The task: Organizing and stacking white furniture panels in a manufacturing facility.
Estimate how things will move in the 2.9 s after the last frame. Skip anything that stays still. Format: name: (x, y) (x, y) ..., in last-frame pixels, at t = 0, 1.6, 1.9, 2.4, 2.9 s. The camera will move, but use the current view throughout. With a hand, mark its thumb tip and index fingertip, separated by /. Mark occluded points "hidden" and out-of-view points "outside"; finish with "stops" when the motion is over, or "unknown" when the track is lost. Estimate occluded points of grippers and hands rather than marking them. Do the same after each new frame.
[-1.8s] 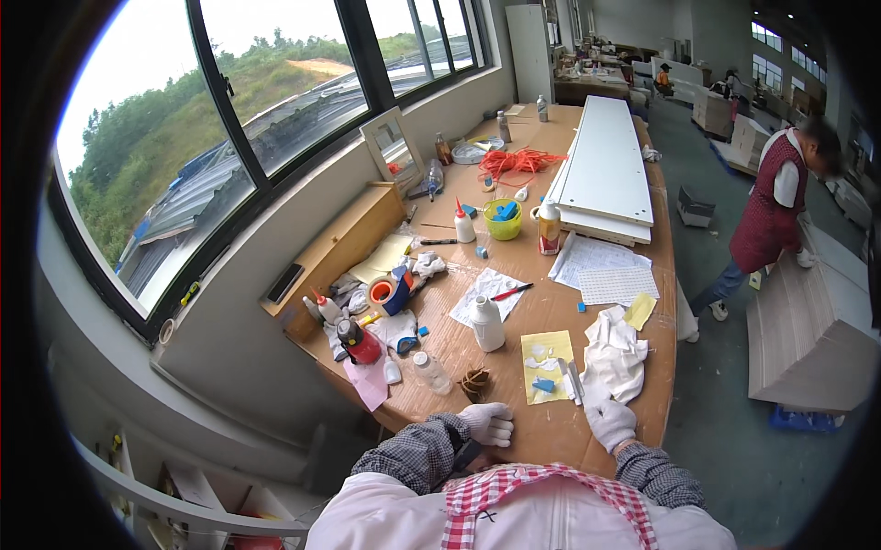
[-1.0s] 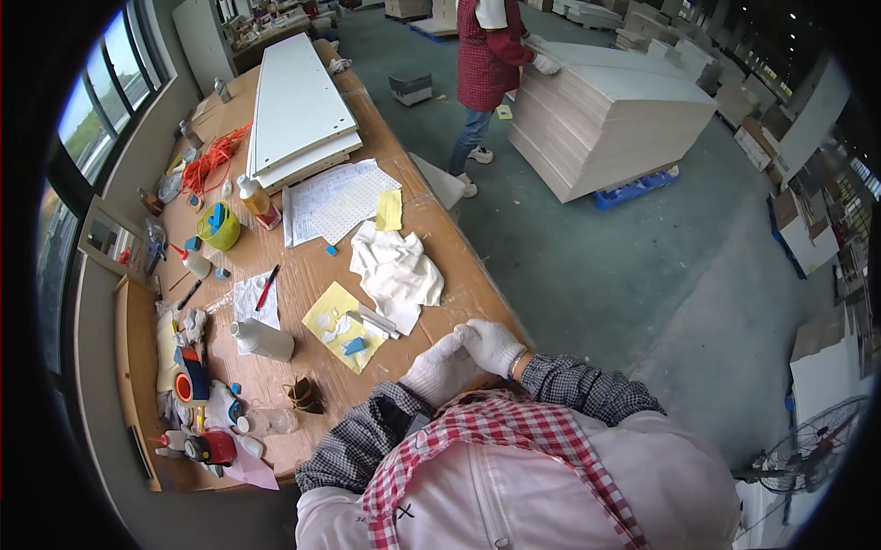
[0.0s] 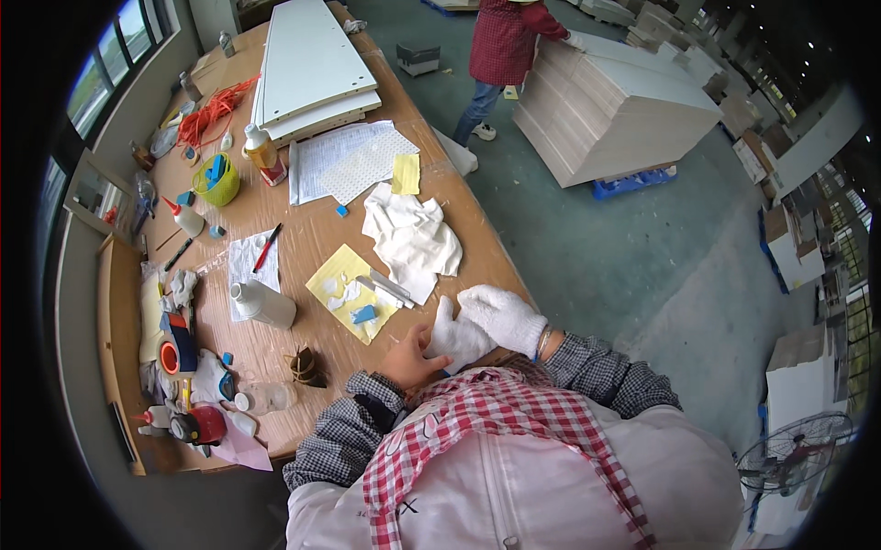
white work glove with blue cuff: (457, 340) (419, 344) stops
left hand: (443, 359)/(421, 325) (416, 360)/(396, 359) (397, 396)/(371, 377) (404, 320)/(432, 297) (410, 474)/(405, 464)
right hand: (469, 303)/(465, 299) (549, 357)/(542, 355) (564, 395)/(560, 386) (574, 467)/(569, 462) (587, 447)/(579, 443)

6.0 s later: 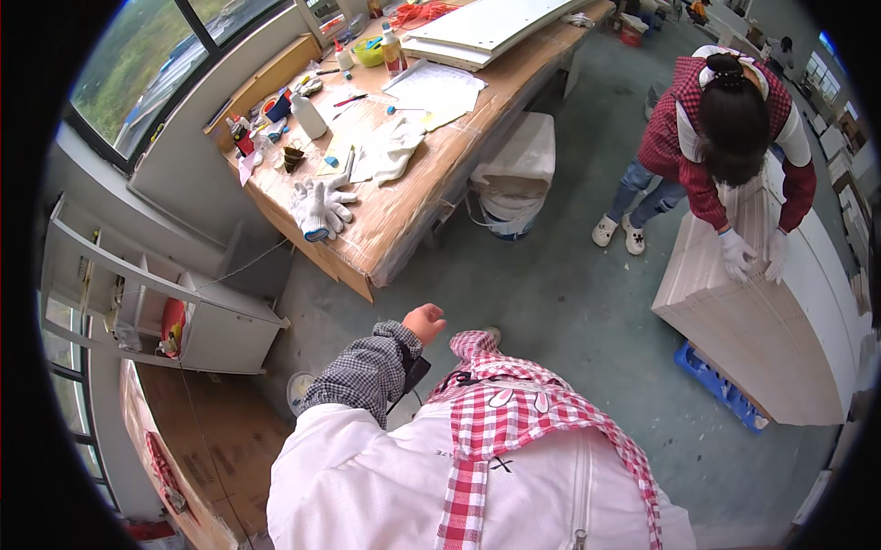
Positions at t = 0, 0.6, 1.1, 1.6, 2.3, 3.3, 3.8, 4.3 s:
small yellow sticker sheet: (412, 122) (452, 114) (481, 111) (539, 199) (526, 281) (472, 179) stops
left hand: (443, 323)/(438, 314) (445, 143)/(440, 128) (471, 129)/(478, 134) (527, 224)/(530, 229) (516, 275)/(544, 268) (481, 198)/(497, 188) stops

